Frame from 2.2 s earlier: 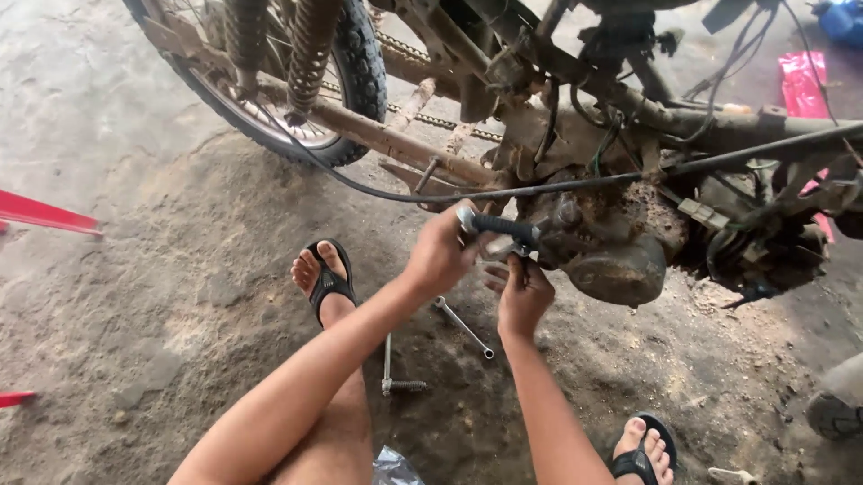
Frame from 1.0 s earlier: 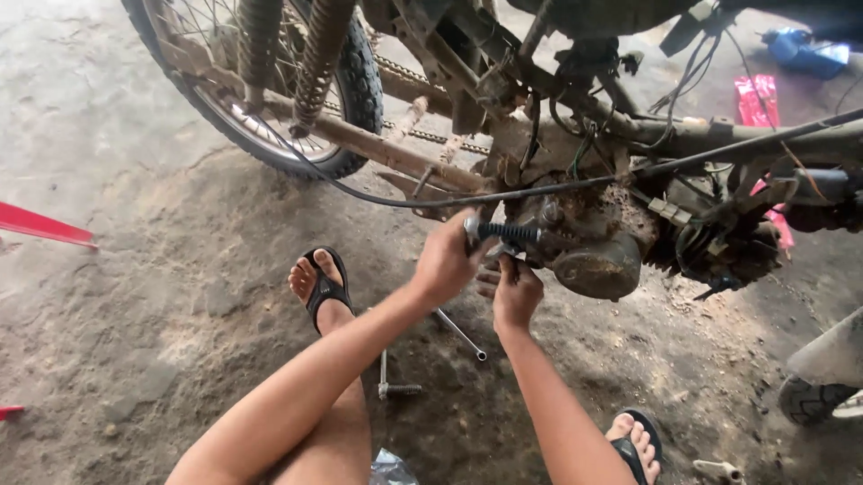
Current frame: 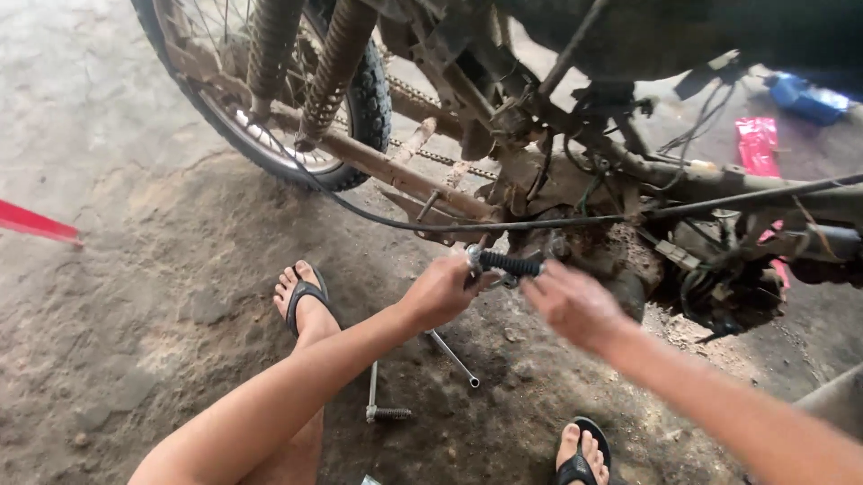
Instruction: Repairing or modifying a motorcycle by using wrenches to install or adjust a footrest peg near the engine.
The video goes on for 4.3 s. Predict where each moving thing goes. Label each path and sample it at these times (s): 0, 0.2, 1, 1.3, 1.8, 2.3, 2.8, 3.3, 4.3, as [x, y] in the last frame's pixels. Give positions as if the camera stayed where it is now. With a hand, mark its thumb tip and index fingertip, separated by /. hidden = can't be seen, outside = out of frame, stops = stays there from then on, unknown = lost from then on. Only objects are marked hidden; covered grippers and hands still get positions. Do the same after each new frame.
left hand: [496, 277]/[477, 282] [492, 281]/[474, 282] [495, 296]/[483, 304] [497, 294]/[489, 299] [498, 294]/[496, 297] [504, 300]/[498, 302] stops
right hand: [552, 281]/[559, 282] [545, 292]/[534, 291] [517, 307]/[516, 301] [515, 320]/[505, 309] [517, 315]/[516, 303] [519, 318]/[522, 307] [523, 321]/[523, 308] [518, 313]/[520, 305] [520, 318]/[522, 313]

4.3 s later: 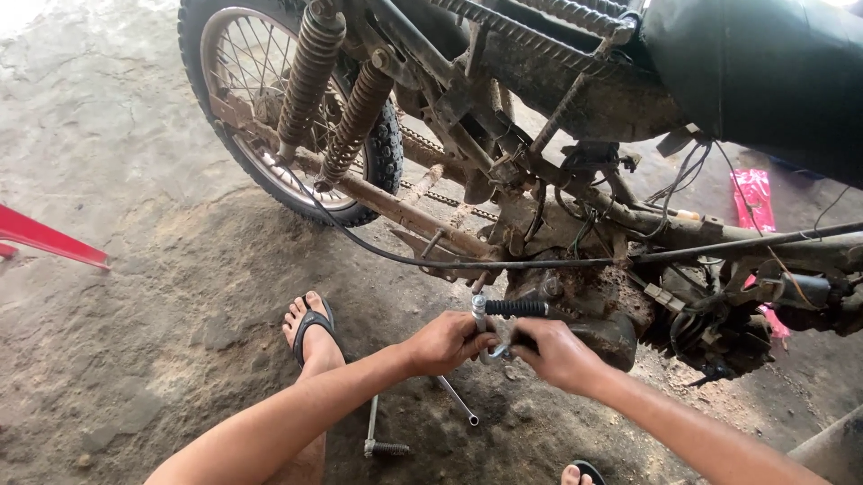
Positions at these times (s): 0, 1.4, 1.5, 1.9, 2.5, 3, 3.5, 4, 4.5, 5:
chrome kick-start lever with black ribbed rubber grip: [494, 309] [495, 312] [495, 314] [497, 314] [487, 288] [490, 284] [487, 287] [485, 291] [481, 286] [477, 290]
left hand: [496, 335]/[493, 341] [497, 340]/[486, 352] [497, 341]/[486, 351] [497, 340]/[486, 350] [490, 313]/[481, 318] [489, 306]/[477, 308] [489, 299]/[478, 297] [484, 299]/[476, 297] [480, 300]/[468, 298] [478, 302]/[467, 297]
right hand: [513, 354]/[515, 350] [510, 357]/[507, 348] [516, 353]/[510, 348] [513, 351]/[514, 344] [509, 361]/[504, 371] [504, 326]/[497, 343] [504, 344]/[503, 367] [519, 368]/[518, 342] [528, 319]/[514, 311] [501, 325]/[503, 314]

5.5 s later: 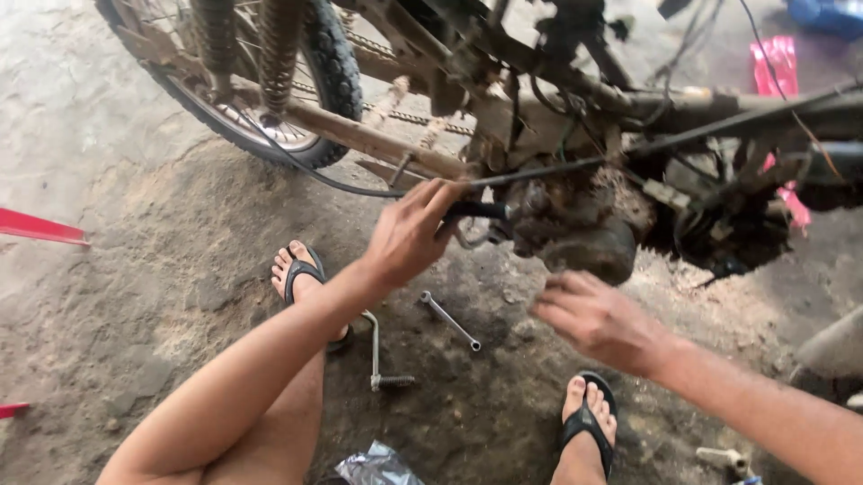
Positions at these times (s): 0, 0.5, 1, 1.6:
chrome kick-start lever with black ribbed rubber grip: [462, 210] [449, 198] [415, 188] [419, 191]
left hand: [462, 217]/[464, 183] [445, 201]/[438, 194] [421, 201]/[398, 199] [426, 202]/[407, 198]
right hand: [544, 318]/[535, 310] [578, 411]/[573, 408] [587, 411]/[573, 405] [584, 403]/[564, 393]

